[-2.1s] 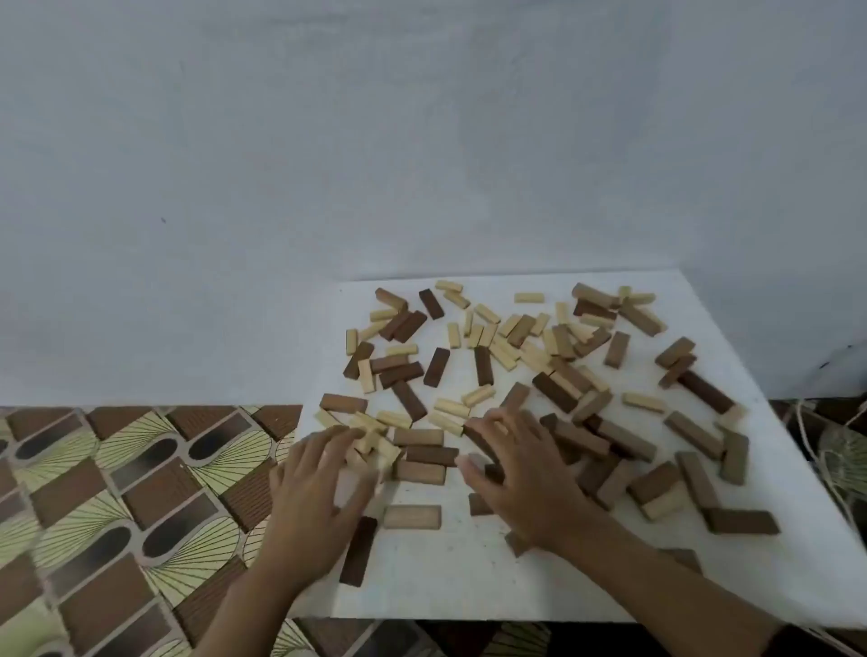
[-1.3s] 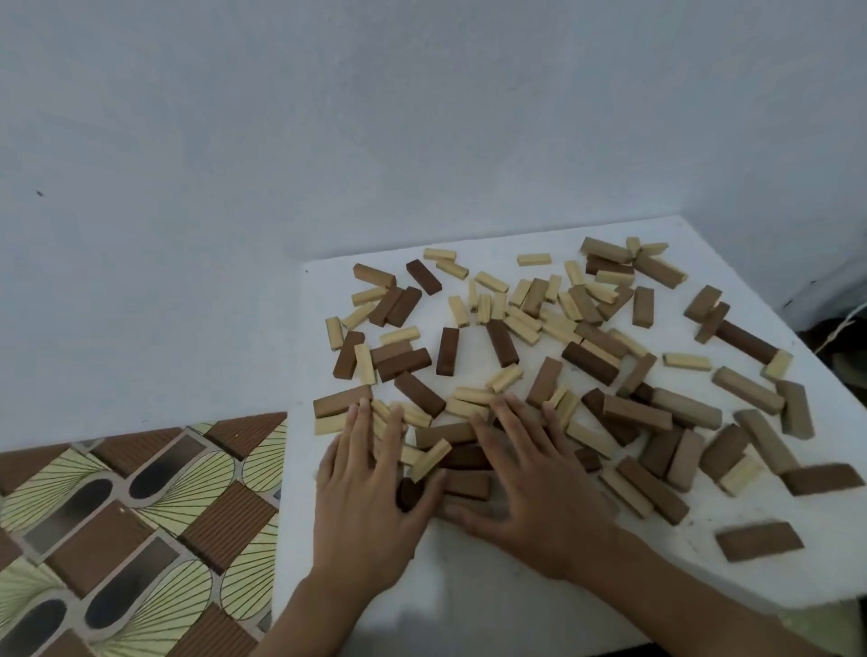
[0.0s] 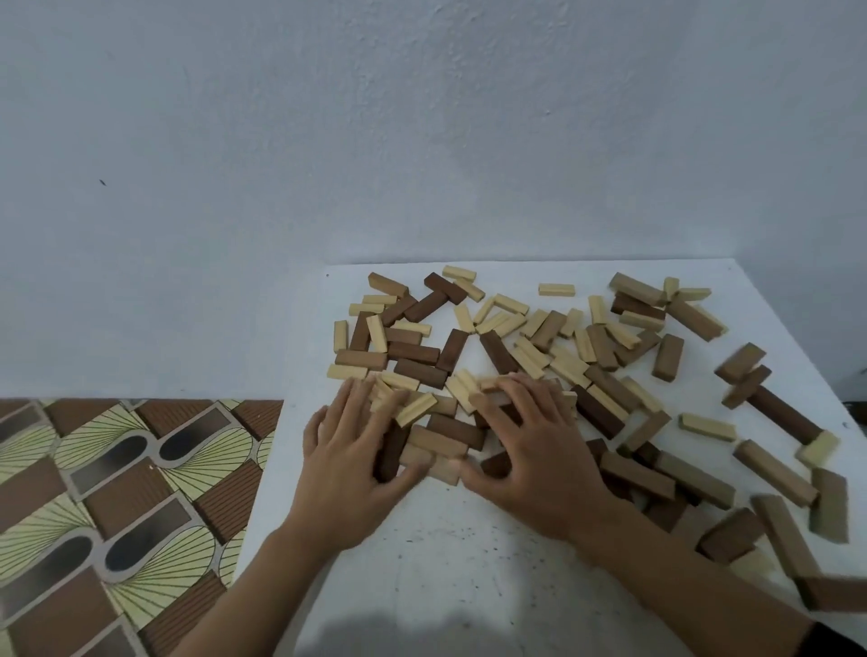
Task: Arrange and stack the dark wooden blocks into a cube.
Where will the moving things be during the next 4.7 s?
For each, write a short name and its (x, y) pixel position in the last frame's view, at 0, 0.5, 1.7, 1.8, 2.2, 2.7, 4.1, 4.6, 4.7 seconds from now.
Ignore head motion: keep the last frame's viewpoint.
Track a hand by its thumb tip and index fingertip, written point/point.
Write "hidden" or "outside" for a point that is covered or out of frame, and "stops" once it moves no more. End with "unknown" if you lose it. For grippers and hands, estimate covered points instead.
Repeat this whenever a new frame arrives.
tan wooden block: (436, 466) (428, 440) (425, 412) (425, 412) (425, 412) (425, 412) (421, 418) (423, 393) (423, 391)
dark brown wooden block: (392, 452) (392, 435) (387, 408) (387, 408) (387, 408) (387, 408) (389, 406) (394, 381) (395, 379)
light brown wooden block: (438, 443) (435, 423) (434, 394) (434, 394) (434, 394) (434, 394) (423, 400) (426, 376) (428, 376)
brown wooden block: (496, 466) (478, 452) (481, 409) stops
tan wooden block: hidden hidden hidden (519, 422) (519, 422) (519, 422) hidden (536, 391) (537, 389)
dark brown wooden block: (457, 431) (447, 407) (454, 372) stops
left hand: (427, 452)/(406, 386) (433, 451)/(410, 371) (396, 350)/(392, 332) (382, 318)/(381, 308) (401, 283)/(397, 261) (402, 288)/(397, 276) (399, 423)/(378, 346) (404, 392)/(390, 330) (401, 391)/(388, 329)
right hand: (454, 456)/(470, 399) (438, 454)/(456, 382) (445, 346)/(456, 331) (459, 306)/(465, 300) (445, 273)/(449, 260) (434, 263)/(448, 259) (404, 422)/(410, 358) (411, 391)/(420, 335) (420, 378)/(430, 337)

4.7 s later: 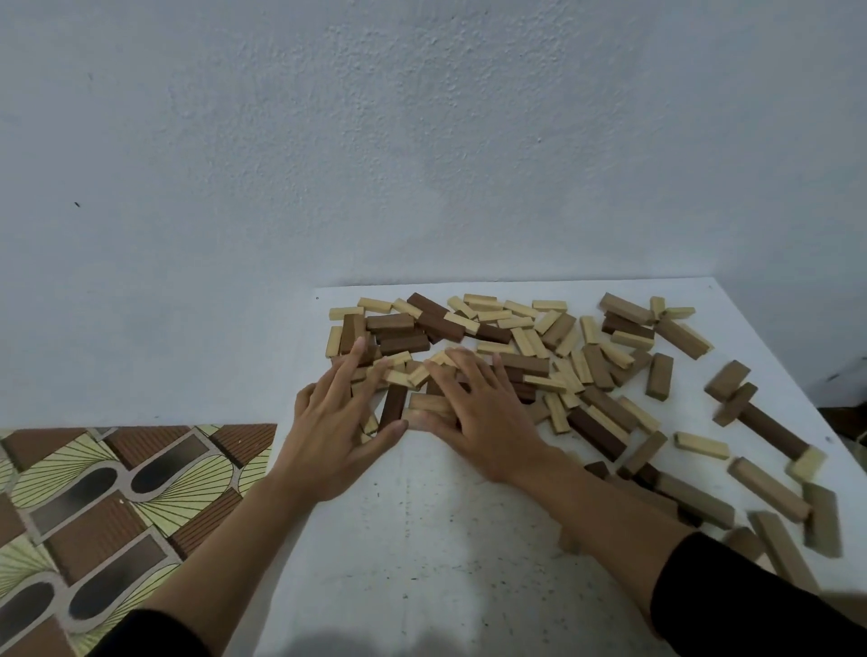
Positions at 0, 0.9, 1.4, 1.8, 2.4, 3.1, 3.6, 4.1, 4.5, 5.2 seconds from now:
brown wooden block: (483, 436) (483, 436) (485, 421) (486, 417) stops
tan wooden block: (536, 413) (502, 423) stops
left hand: (401, 420)/(386, 356) (629, 580)/(605, 495) (608, 501)/(585, 422) (595, 451)/(569, 387) (667, 494)/(651, 461) (771, 543)/(728, 457) (708, 449)/(680, 397) (703, 425)/(672, 382) (707, 416)/(676, 375) (535, 437)/(528, 398)
right hand: (420, 407)/(428, 362) (639, 608)/(654, 507) (623, 516)/(629, 433) (611, 459)/(619, 393) (755, 476)/(739, 444) (783, 522)/(792, 434) (723, 433)/(730, 366) (709, 389)/(708, 352) (717, 379)/(707, 357) (557, 420)/(560, 401)

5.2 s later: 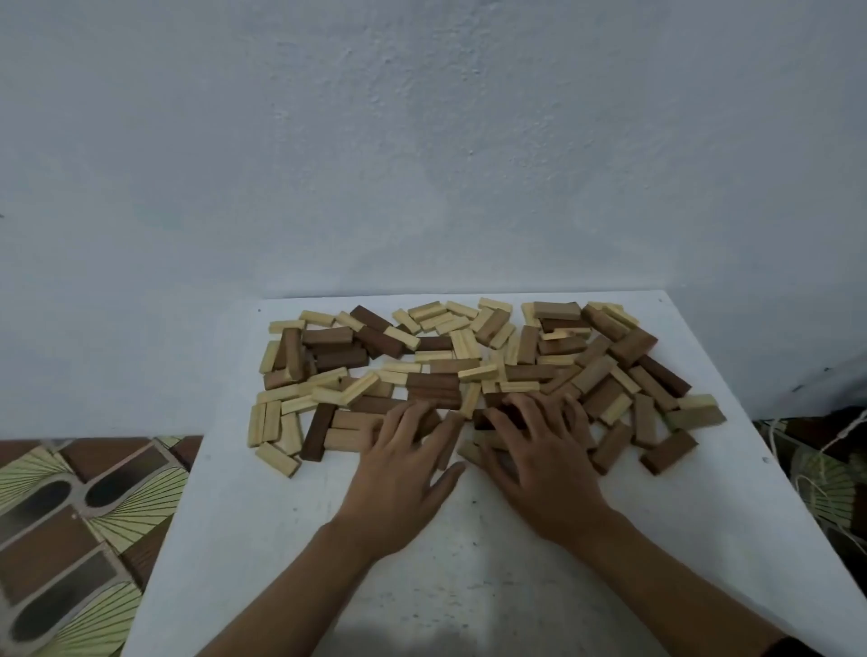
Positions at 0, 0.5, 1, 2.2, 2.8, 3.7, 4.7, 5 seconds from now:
tan wooden block: (345, 440) (373, 444) (374, 486) (338, 557) (335, 563) (288, 574) (293, 564) (293, 566)
light brown wooden block: (355, 420) (355, 420) (355, 420) (355, 420) (367, 433) (358, 532) (371, 533) (371, 530)
brown wooden block: (419, 430) (419, 430) (410, 434) (372, 537) (375, 536) (335, 535) (348, 534) (348, 532)
left hand: (461, 459)/(458, 417) (379, 476)/(378, 428) (346, 502)/(379, 477) (361, 595)/(360, 494) (370, 585)/(370, 494) (331, 583)/(331, 495) (340, 578)/(343, 485) (343, 577)/(346, 484)
right hand: (486, 441)/(496, 419) (491, 449)/(497, 424) (417, 469)/(412, 438) (376, 556)/(367, 540) (392, 458)/(382, 439) (341, 550)/(363, 542) (342, 583)/(355, 493) (343, 585)/(357, 497)

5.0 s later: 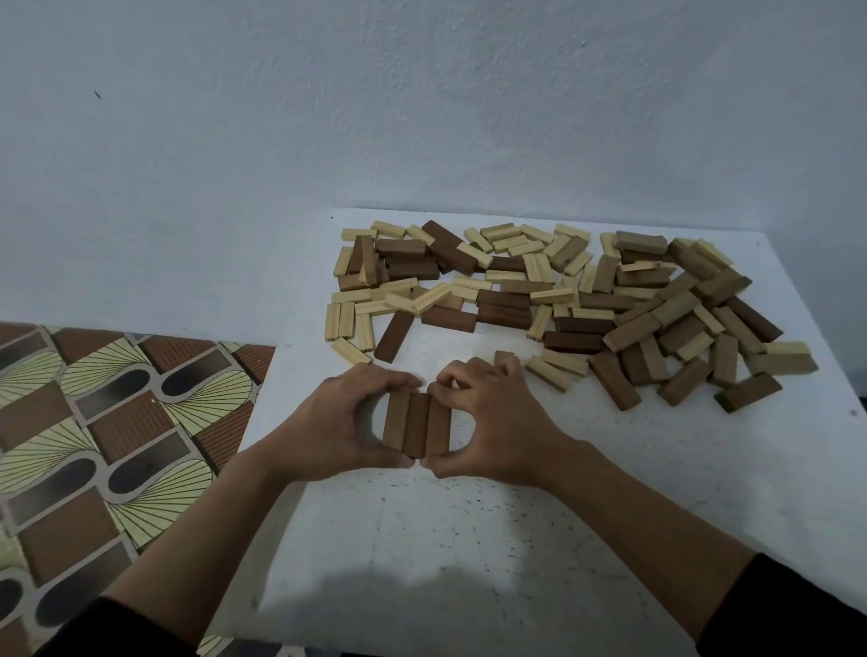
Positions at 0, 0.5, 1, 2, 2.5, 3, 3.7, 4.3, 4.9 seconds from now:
tan wooden block: (396, 420) (392, 431) (375, 443) (366, 442) stops
dark brown wooden block: (393, 336) (393, 336) (393, 336) (400, 327) (476, 381) (486, 404) (461, 402) (466, 413) (472, 438)
light brown wooden block: (438, 425) (435, 437) (419, 447) (397, 474) (397, 474) (397, 474) (397, 474) (397, 474) hidden
brown wooden block: (416, 424) (412, 437) (395, 452) (383, 465) stops
tan wooden block: (504, 360) (504, 360) (504, 360) (521, 366) (521, 386) (513, 408) (487, 410) (491, 418) (496, 442)
dark brown wooden block: (504, 316) (504, 316) (504, 316) (504, 316) (504, 316) (504, 316) (498, 376) (509, 416) (514, 434)
left hand: (413, 459)/(418, 380) (407, 470)/(419, 389) (392, 477)/(406, 395) (408, 370)/(411, 349) (459, 401)/(480, 384) (479, 416)/(497, 399) (465, 429)/(482, 418) (473, 445)/(480, 372) (491, 467)/(490, 408)
right hand: (416, 462)/(426, 394) (413, 472)/(425, 402) (393, 479)/(413, 410) (515, 405)/(499, 387) (528, 396)/(516, 380) (527, 362)/(503, 346) (514, 395)/(500, 382) (489, 450)/(502, 365) (496, 476)/(488, 410)

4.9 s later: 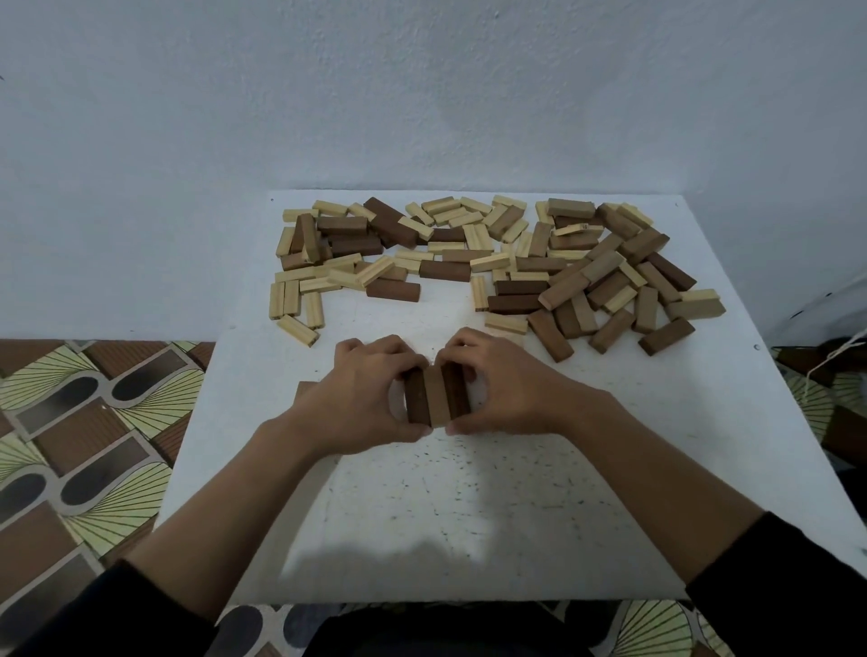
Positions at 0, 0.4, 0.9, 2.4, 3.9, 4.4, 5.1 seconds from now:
dark brown wooden block: (417, 397) (417, 395) (415, 406) (439, 410) stops
dark brown wooden block: (457, 390) (457, 387) (452, 385) (438, 370) stops
left hand: (435, 422)/(433, 369) (445, 423)/(430, 354) (436, 443)/(417, 346) (424, 416)/(392, 370) (428, 421)/(408, 342) (426, 417)/(420, 354) (429, 420)/(422, 359)
right hand: (440, 429)/(432, 371) (443, 428)/(427, 369) (449, 402)/(449, 337) (462, 412)/(473, 354) (451, 412)/(465, 327) (444, 419)/(449, 344) (450, 418)/(448, 344)

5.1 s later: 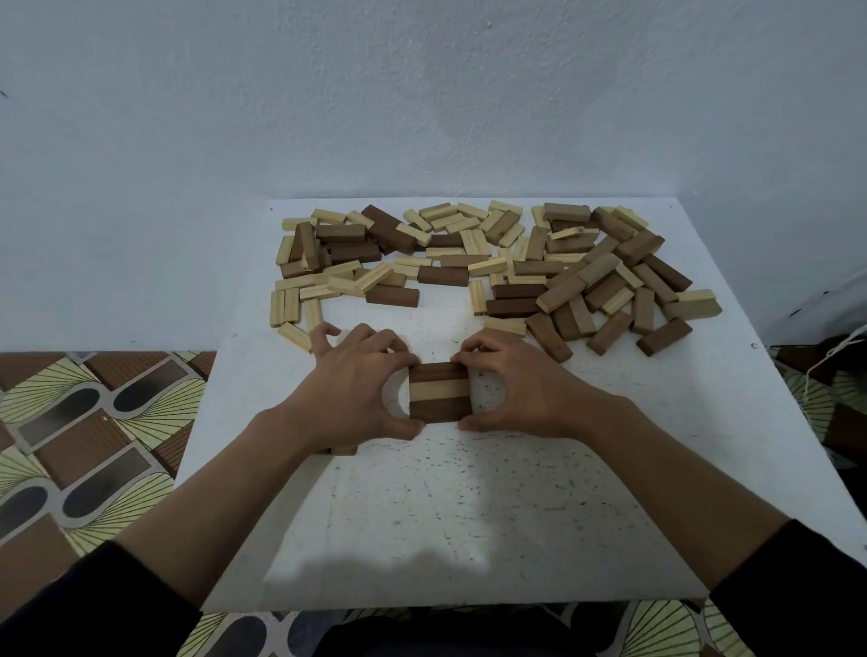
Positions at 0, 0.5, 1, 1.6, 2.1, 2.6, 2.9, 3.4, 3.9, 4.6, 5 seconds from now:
dark brown wooden block: (440, 409) (394, 409) (322, 434) (320, 436) (321, 436) (324, 437) (323, 437) (324, 438) (319, 436) (333, 442) (333, 442)
tan wooden block: (439, 390) (395, 389) (325, 412) (322, 414) (322, 413) (324, 416) (322, 415) (322, 415) (317, 418) hidden hidden
dark brown wooden block: (439, 371) (396, 370) (328, 391) (325, 394) (325, 393) (326, 396) (324, 396) (326, 396) (320, 397) hidden hidden
dark brown wooden block: (392, 295) (392, 295) (392, 295) (392, 295) (392, 295) (392, 295) (392, 295) (392, 295) (392, 295) (409, 296) (416, 344)
dark brown wooden block: (443, 275) (443, 275) (443, 275) (443, 275) (443, 275) (443, 275) (443, 275) (443, 275) (443, 275) (437, 273) (441, 330)
left hand: (430, 424)/(422, 364) (381, 425)/(378, 370) (301, 448)/(314, 388) (295, 450)/(312, 384) (302, 457)/(317, 378) (311, 455)/(321, 381) (317, 455)/(328, 382) (317, 459)/(327, 382) (320, 454)/(329, 374) (426, 328)/(415, 291) (410, 364)/(425, 352)
right hand: (451, 421)/(447, 348) (405, 425)/(406, 353) (330, 445)/(340, 375) (327, 451)/(342, 381) (329, 453)/(343, 379) (328, 456)/(339, 385) (326, 457)/(337, 387) (328, 455)/(336, 383) (342, 449)/(350, 368) (456, 299)/(443, 273) (464, 353)/(443, 330)

